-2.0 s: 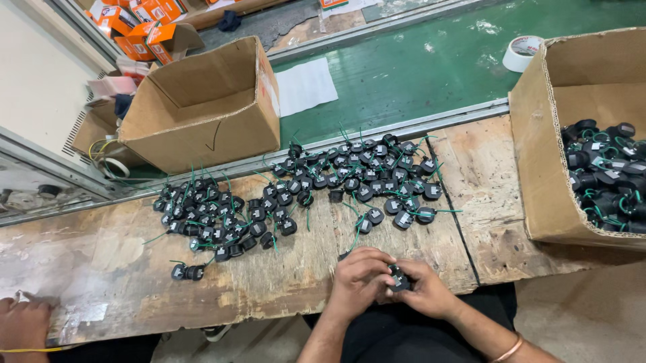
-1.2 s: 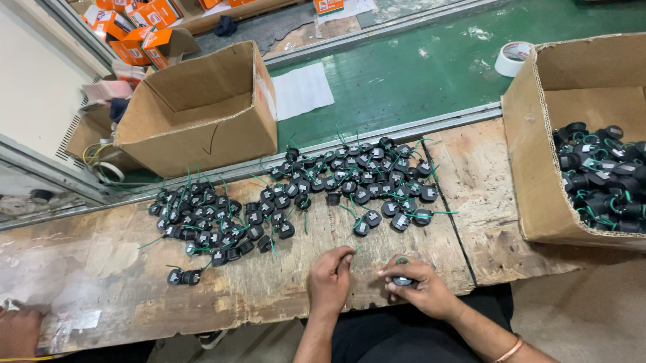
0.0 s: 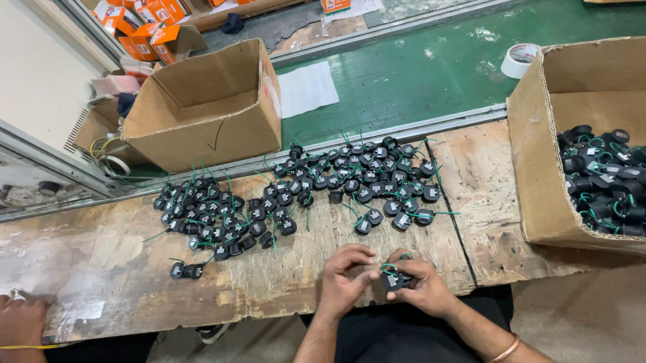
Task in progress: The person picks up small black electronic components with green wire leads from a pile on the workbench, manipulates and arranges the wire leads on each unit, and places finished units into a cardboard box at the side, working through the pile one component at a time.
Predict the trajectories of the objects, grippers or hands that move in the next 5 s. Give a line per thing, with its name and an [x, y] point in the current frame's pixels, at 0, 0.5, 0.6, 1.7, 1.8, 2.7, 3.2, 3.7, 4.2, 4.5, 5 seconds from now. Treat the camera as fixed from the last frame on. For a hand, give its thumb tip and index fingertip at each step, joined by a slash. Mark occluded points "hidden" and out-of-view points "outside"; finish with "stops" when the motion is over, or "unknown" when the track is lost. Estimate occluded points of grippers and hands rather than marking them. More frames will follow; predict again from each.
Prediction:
black component with green lead: [394, 280] [412, 282] [413, 279] [418, 286] [419, 285] [401, 295] [421, 317] [415, 318] [413, 307] [415, 301] [409, 303]
black component with green lead: [362, 226] [363, 223] [359, 222] [397, 286] [398, 284] [382, 290] [397, 307] [393, 308] [392, 300] [393, 296] [388, 299]
left hand: [374, 271]/[368, 264] [373, 225]/[367, 209] [370, 224]/[361, 207] [398, 260]/[401, 251] [397, 266]/[397, 255] [339, 283]/[327, 280] [22, 320]/[19, 334] [190, 339]/[185, 332] outside outside/[177, 358] [323, 267]/[300, 239]
right hand: [387, 298]/[383, 273] [389, 297]/[403, 282] [390, 295]/[403, 279] [394, 304]/[404, 288] [398, 302]/[400, 282] [376, 307]/[370, 286] [394, 329]/[389, 306] [389, 332]/[383, 309] [386, 318]/[380, 298] [390, 316]/[383, 294] [384, 318]/[375, 297]

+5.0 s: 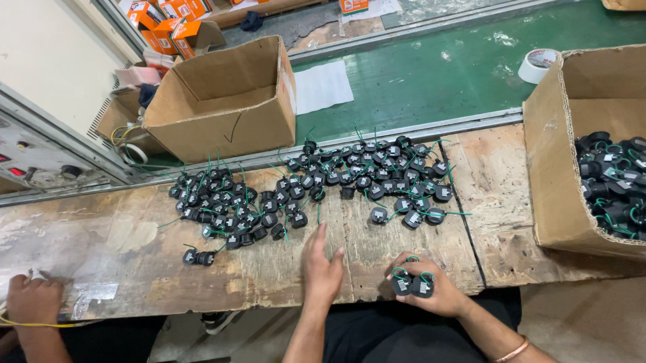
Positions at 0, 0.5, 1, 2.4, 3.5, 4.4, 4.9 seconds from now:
black component with green lead: [423, 286] [431, 247] [438, 236] hidden hidden hidden hidden
black component with green lead: [402, 284] [412, 246] [422, 227] hidden hidden hidden hidden
black component with green lead: [378, 215] [376, 225] [405, 250] hidden hidden hidden hidden
bunch of black components: [217, 207] [217, 207] [217, 207] [216, 196] [195, 179] [279, 192] [286, 198]
left hand: [340, 250]/[319, 223] [389, 210]/[380, 203] [409, 229]/[399, 215] [242, 210]/[218, 201] [190, 157]/[169, 144] [282, 185]/[264, 174] [234, 224]/[227, 216]
right hand: [398, 299]/[390, 279] [409, 262]/[401, 248] [421, 242]/[414, 222] [487, 214]/[501, 205] [307, 248]/[303, 237] [314, 299]/[293, 264] [327, 287]/[317, 275]

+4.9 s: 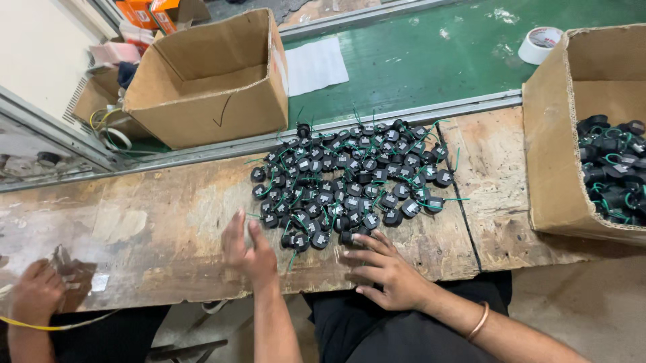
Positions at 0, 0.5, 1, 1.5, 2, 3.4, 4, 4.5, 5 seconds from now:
black component with green lead: [303, 130] [303, 130] [322, 115] [426, 267] [414, 267] hidden hidden hidden hidden
black component with green lead: hidden hidden hidden [333, 240] [333, 240] [416, 258] [417, 255] [401, 268] [405, 268]
black component with green lead: hidden hidden hidden [308, 236] [308, 236] [308, 236] [308, 236] [293, 231] [280, 227]
left hand: [252, 222]/[243, 213] [280, 174]/[272, 159] [323, 102]/[325, 98] [412, 241]/[412, 234] [420, 257]/[407, 255] [400, 242]/[400, 237] [298, 247]/[295, 246] [287, 223]/[263, 212] [279, 217]/[270, 214]
right hand: [361, 290]/[350, 277] [381, 274]/[378, 270] [394, 271]/[391, 267] [426, 279]/[406, 237] [415, 277]/[410, 254] [400, 270]/[390, 248] [393, 271]/[389, 246] [385, 276]/[378, 271] [388, 276]/[380, 271]

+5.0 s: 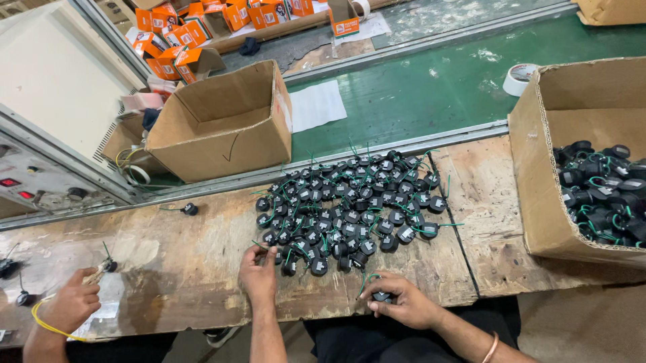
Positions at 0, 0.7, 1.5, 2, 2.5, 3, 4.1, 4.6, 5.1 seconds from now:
black component with green lead: [273, 258] [380, 297] [370, 301] [377, 305] hidden hidden hidden hidden hidden
black component with green lead: [289, 267] [289, 267] [289, 267] [289, 267] [282, 269] [276, 272] [371, 296] [391, 278] [381, 281]
black component with green lead: hidden hidden hidden hidden hidden hidden [315, 253] [315, 253] [287, 273]
left hand: [272, 248]/[263, 246] [373, 280]/[372, 273] [365, 298]/[363, 289] [369, 300]/[368, 297] [300, 283]/[290, 273] [283, 270]/[270, 263] [367, 292]/[355, 284] [303, 284]/[295, 275] [284, 266]/[282, 258]
right hand: [371, 305]/[364, 301] [379, 311]/[373, 284] [366, 315]/[363, 294] [368, 320]/[364, 296] [599, 200]/[630, 192] [432, 275]/[433, 262] [369, 311]/[367, 285] [375, 293]/[376, 275] [370, 294]/[361, 266]

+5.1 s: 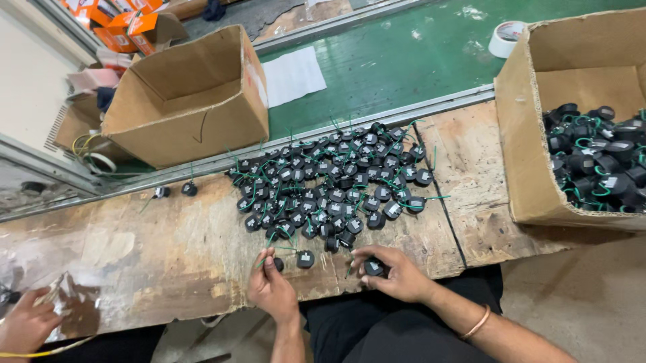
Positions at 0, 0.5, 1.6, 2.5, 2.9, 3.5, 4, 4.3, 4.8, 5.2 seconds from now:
black component with green lead: [275, 265] [368, 272] hidden hidden hidden hidden hidden hidden hidden hidden
black component with green lead: [305, 259] [305, 259] [362, 275] [377, 267] [377, 263] [384, 270] [392, 256] [388, 250] [392, 253] [391, 263]
black component with green lead: hidden hidden hidden hidden hidden [362, 270] [372, 253] [368, 243] [370, 244] [371, 255]
black component with green lead: hidden hidden hidden [264, 248] [264, 248] [264, 248] [264, 248] [255, 256] [343, 263] [349, 275]
left hand: [272, 258]/[269, 250] [358, 272]/[356, 265] [350, 268]/[349, 263] [265, 235]/[266, 226] [258, 224]/[253, 216] [356, 274]/[351, 265] [254, 272]/[253, 259] [253, 256]/[249, 247] [344, 254]/[343, 248] [354, 266]/[343, 254]
right hand: [364, 280]/[353, 253] [365, 285]/[358, 260] [356, 296]/[351, 271] [351, 289]/[363, 269] [350, 280]/[346, 258] [361, 287]/[360, 265] [370, 275]/[359, 255] [367, 261]/[357, 241] [365, 266]/[359, 243] [366, 278]/[359, 256]

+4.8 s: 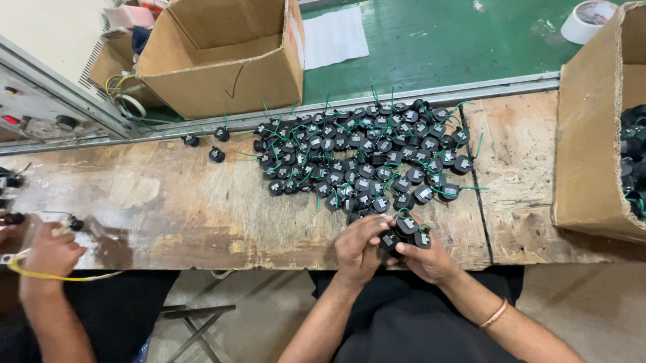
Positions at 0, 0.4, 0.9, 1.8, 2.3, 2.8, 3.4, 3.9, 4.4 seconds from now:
black component with green lead: [423, 239] [422, 249] [424, 238] [425, 235] [421, 238] [403, 242] [406, 249] hidden hidden
black component with green lead: [406, 226] [405, 237] [407, 226] [415, 220] [404, 225] [386, 224] [393, 226] hidden hidden
black component with green lead: [389, 240] [392, 254] [390, 241] hidden hidden hidden hidden hidden hidden
black component with green lead: hidden hidden hidden [292, 186] [332, 214] [376, 246] hidden hidden hidden
black component with green lead: hidden hidden hidden [321, 192] [321, 192] [321, 192] [321, 192] [324, 207] [327, 223]
left hand: [380, 232]/[381, 226] [385, 246]/[376, 231] [314, 209]/[323, 201] [383, 244]/[373, 238] [310, 193]/[307, 183] [367, 225]/[359, 217] [388, 236]/[373, 238] [320, 207]/[324, 186] [322, 218]/[321, 215]
right hand: [398, 247]/[393, 223] [397, 259]/[391, 236] [401, 248]/[397, 223] [402, 247]/[401, 217] [396, 245]/[392, 217] [390, 250]/[377, 209] [382, 258]/[389, 212] [567, 216]/[622, 180] unknown

